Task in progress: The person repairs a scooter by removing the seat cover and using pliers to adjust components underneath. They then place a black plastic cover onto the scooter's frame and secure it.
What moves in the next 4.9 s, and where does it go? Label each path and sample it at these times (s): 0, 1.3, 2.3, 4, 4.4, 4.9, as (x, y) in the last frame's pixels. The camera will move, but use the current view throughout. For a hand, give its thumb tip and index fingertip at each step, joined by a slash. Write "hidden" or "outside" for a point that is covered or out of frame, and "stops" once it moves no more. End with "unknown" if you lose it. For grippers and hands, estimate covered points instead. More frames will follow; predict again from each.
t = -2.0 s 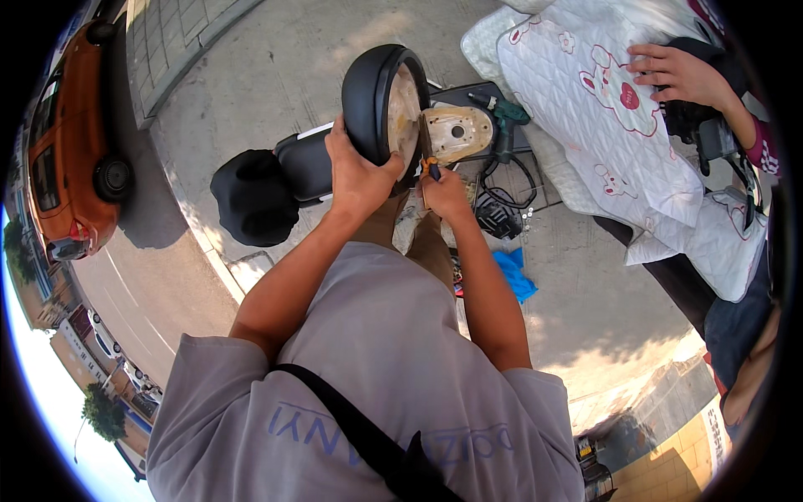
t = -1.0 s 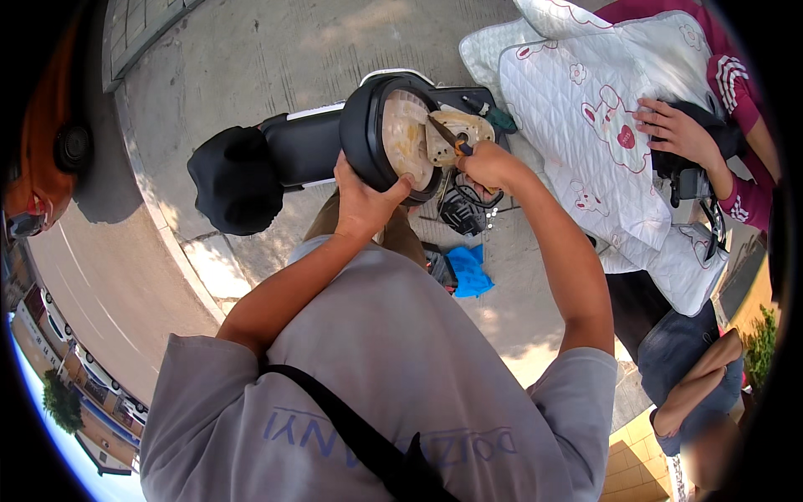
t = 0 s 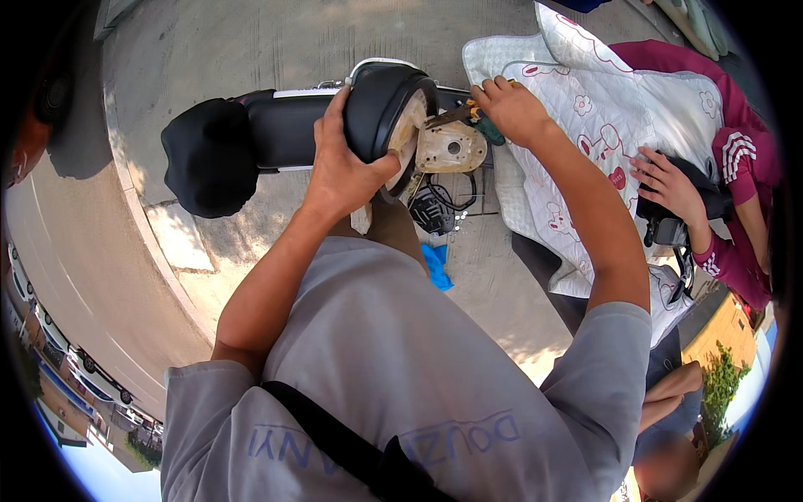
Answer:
black scooter saddle: (389, 123) (398, 114) (426, 126) (216, 58) outside (271, 8)
orange-handled needle-nose pliers: (468, 110) (435, 89) (450, 103) (442, 218) (443, 242) (374, 265)
left hand: (387, 156)/(341, 84) (412, 170)/(341, 114) (406, 176)/(346, 105) (145, 108)/(163, 99) outside (421, 127)/(423, 106)
right hand: (497, 111)/(479, 89) (440, 70)/(437, 66) (459, 90)/(458, 79) (435, 228)/(438, 222) (432, 249)/(433, 252) (363, 274)/(371, 275)

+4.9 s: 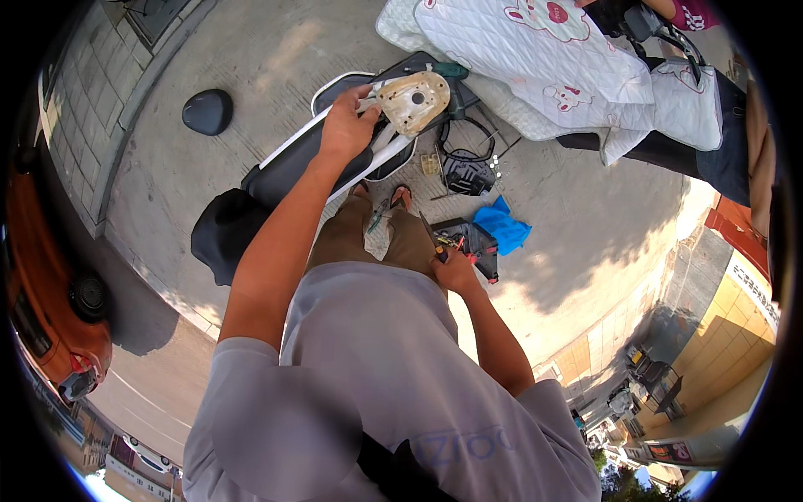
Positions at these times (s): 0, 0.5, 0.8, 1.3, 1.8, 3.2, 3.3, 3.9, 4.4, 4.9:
orange-handled needle-nose pliers: (438, 247) (434, 263) (442, 210) (416, 167) (463, 136) (448, 103) (427, 118) (405, 131) (418, 126) (422, 127)
left hand: (378, 105)/(368, 90) (395, 82)/(393, 79) (361, 94)/(354, 77) (314, 154)/(299, 138) (316, 152)/(300, 136) unknown
right hand: (433, 260)/(441, 258) (426, 270)/(429, 275) (436, 221)/(435, 218) (414, 180)/(416, 186) (451, 139)/(452, 138) (431, 114)/(426, 123) (405, 128)/(406, 139) (395, 145)/(398, 162) (399, 136)/(398, 149) (386, 139)/(384, 150)

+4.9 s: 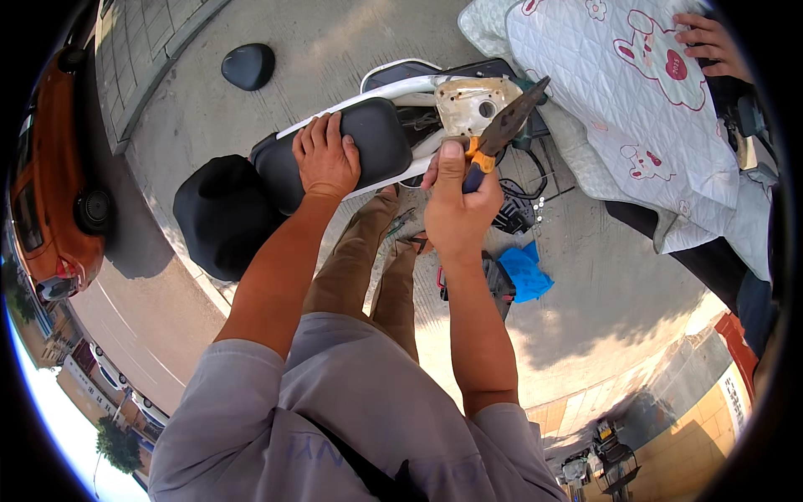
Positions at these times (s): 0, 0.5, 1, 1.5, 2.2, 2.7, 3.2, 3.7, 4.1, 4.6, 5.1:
orange-handled needle-nose pliers: (483, 151) (426, 144) (411, 146) (413, 171) (453, 161) (441, 189) (479, 190) (620, 226) (540, 196) (599, 179) (481, 171)
right hand: (432, 152)/(426, 165) (408, 145)/(399, 158) (398, 143)/(387, 158) (391, 174)/(383, 188) (476, 179)/(438, 177) (468, 208)/(429, 196) (470, 213)/(463, 216) (584, 213)/(558, 197) (522, 188)/(503, 191) (556, 185)/(530, 191) (472, 193)/(471, 213)

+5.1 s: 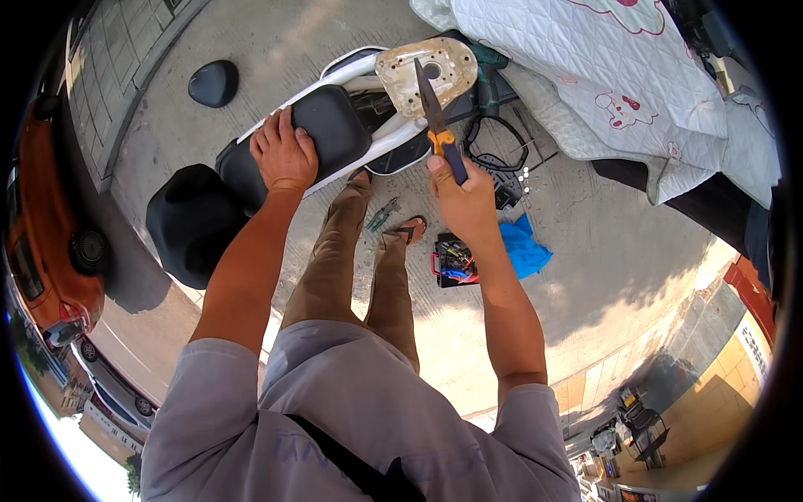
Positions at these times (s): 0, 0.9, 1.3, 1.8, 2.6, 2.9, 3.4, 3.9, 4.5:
orange-handled needle-nose pliers: (440, 136) (512, 142) (433, 139) (375, 132) (411, 141) (423, 140) (379, 120) (430, 196) (390, 139)
left hand: (302, 127)/(288, 103) (302, 130)/(288, 106) (304, 129)/(290, 105) (294, 127)/(280, 105) (303, 129)/(284, 105) (318, 162)/(285, 101) stops
right hand: (433, 159)/(438, 181) (475, 146)/(456, 161) (428, 157)/(431, 174) (378, 158)/(375, 181) (385, 154)/(371, 167) (402, 144)/(382, 155) (384, 142)/(368, 151) (398, 151)/(380, 154) (388, 144)/(368, 154)

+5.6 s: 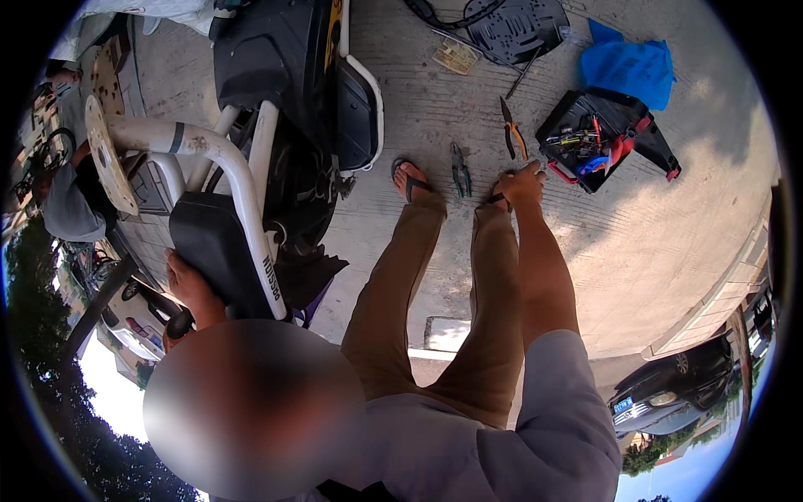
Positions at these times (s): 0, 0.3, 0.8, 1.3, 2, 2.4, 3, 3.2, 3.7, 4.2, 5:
green-handled pliers: (460, 169) (461, 167) (445, 203) (251, 217) (155, 246) (59, 328) (73, 266) (133, 224) (121, 248) (58, 254) (56, 238)
left hand: (166, 251)/(179, 245) (156, 262)/(158, 250) (175, 248)/(182, 241) (192, 232)/(200, 225) (196, 229)/(201, 221) (198, 228)/(202, 222) (204, 232)/(210, 224) stops
right hand: (507, 173)/(533, 167) (468, 180)/(481, 172) (448, 208)/(447, 208) (259, 255)/(287, 253) (173, 271)/(207, 278) (110, 308)/(159, 313) (123, 271)/(162, 278) (163, 244)/(191, 264) (160, 252)/(191, 262) (135, 260)/(170, 268) (92, 212)/(129, 228)

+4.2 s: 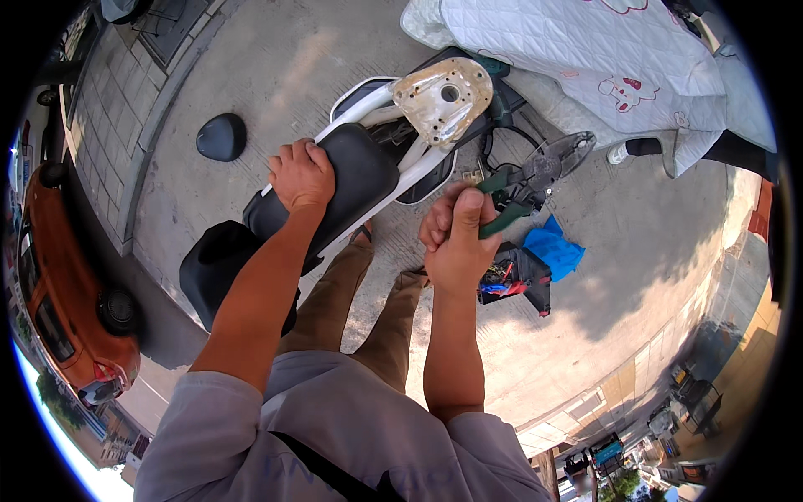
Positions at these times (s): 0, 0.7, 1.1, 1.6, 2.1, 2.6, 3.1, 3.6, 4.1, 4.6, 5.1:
green-handled pliers: (524, 186) (488, 141) (581, 140) (471, 117) (496, 128) (433, 141) (418, 142) (441, 129) (434, 138) (421, 145) (461, 119)
right hand: (446, 179)/(427, 193) (483, 153)/(463, 169) (527, 149)/(503, 161) (471, 131)/(462, 158) (480, 150)/(470, 169) (424, 169)/(427, 192) (411, 164)/(403, 188) (392, 160)/(386, 182) (401, 166)/(394, 187) (426, 166)/(443, 170) (488, 152)/(499, 141)

